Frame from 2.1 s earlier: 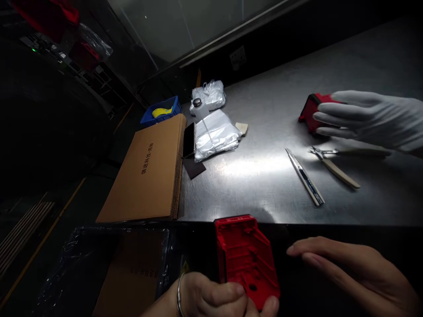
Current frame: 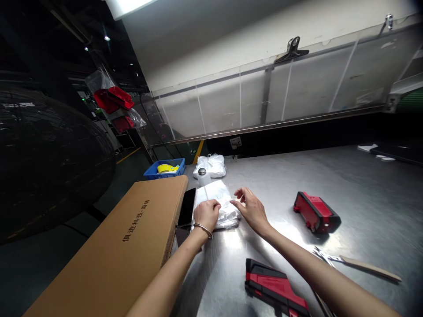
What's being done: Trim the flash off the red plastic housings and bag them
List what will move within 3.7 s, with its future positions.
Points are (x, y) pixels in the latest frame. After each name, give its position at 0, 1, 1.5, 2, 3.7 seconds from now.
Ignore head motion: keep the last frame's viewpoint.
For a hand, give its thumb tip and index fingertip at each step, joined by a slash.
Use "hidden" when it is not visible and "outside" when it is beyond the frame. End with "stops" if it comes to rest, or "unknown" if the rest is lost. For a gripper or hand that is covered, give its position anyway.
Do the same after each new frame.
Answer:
red and black plastic housing: (274, 289) (274, 289) (272, 260) (242, 222) (276, 270)
clear plastic bag: (217, 203) (218, 204) (223, 209) hidden (272, 270)
left hand: (221, 205)/(219, 206) (216, 198)/(215, 195) (235, 208)/(234, 209) unknown
right hand: (229, 200)/(231, 196) (258, 229)/(252, 218) (280, 266)/(271, 256) (245, 235)/(245, 230) (307, 291)/(286, 277)

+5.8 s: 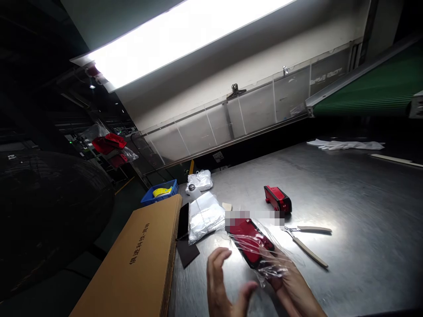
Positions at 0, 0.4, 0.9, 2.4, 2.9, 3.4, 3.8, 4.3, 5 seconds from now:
red and black plastic housing: (251, 241) (253, 242) (249, 246) outside hidden hidden hidden hidden hidden
red and black plastic housing: (278, 201) (278, 201) (278, 201) (278, 201) (276, 196) outside outside outside outside
clear plastic bag: (259, 251) (262, 250) (256, 252) outside hidden hidden hidden hidden hidden
left hand: (246, 278)/(227, 254) (244, 276)/(258, 274) (226, 253)/(215, 238) outside unknown
right hand: (259, 246)/(255, 238) (260, 250)/(259, 244) (250, 261)/(248, 246) unknown

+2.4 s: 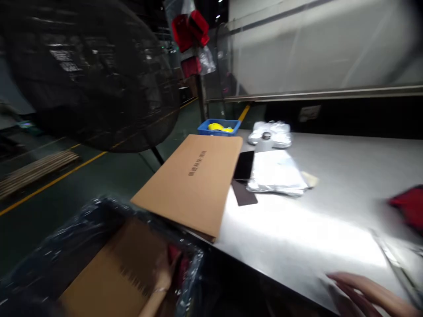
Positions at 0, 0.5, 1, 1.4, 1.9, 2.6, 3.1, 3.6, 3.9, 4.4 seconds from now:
red and black plastic housing: (410, 208) outside outside outside outside outside outside outside outside outside

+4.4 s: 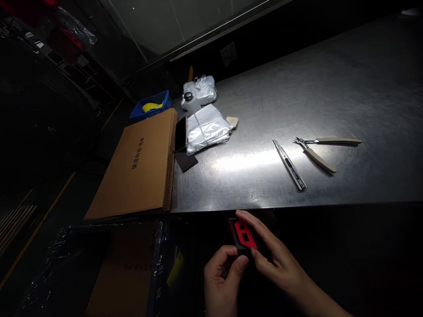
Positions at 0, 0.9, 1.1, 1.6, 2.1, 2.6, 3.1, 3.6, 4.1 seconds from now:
red and black plastic housing: (243, 236) (244, 236) (244, 242) (247, 243) (251, 247) (253, 245) (255, 247) (255, 246) hidden
left hand: (248, 254)/(249, 257) (247, 252)/(249, 254) (245, 250)/(247, 254) (244, 243)/(250, 243) (262, 257)/(257, 238) (268, 262)/(260, 235) (242, 232)/(245, 244) (248, 245)/(250, 244) unknown
right hand: (248, 246)/(238, 215) (257, 239)/(244, 212) (261, 238)/(247, 211) (256, 257)/(253, 217) (253, 262)/(257, 219) (254, 260)/(259, 217) (253, 262)/(260, 218) (257, 260)/(264, 219) (302, 153)/(319, 128)

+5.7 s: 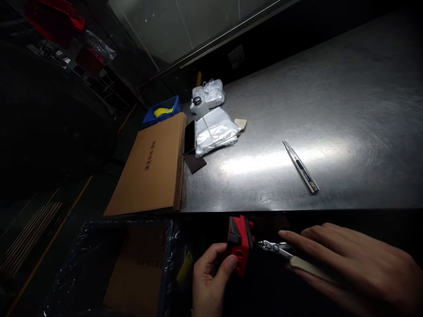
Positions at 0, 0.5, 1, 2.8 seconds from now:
red and black plastic housing: (239, 245) (240, 244) (242, 246) (248, 259)
beige-handled flush cutters: (294, 258) (291, 261) (334, 175) (337, 150)
slim utility knife: (301, 167) (301, 167) (301, 167) (316, 247)
left hand: (237, 253)/(237, 250) (238, 254)/(237, 251) (240, 254)/(240, 252) (243, 244)/(245, 240)
right hand: (299, 261)/(281, 234) (294, 262)/(277, 238) (327, 177)/(331, 158) (301, 249)/(284, 250)

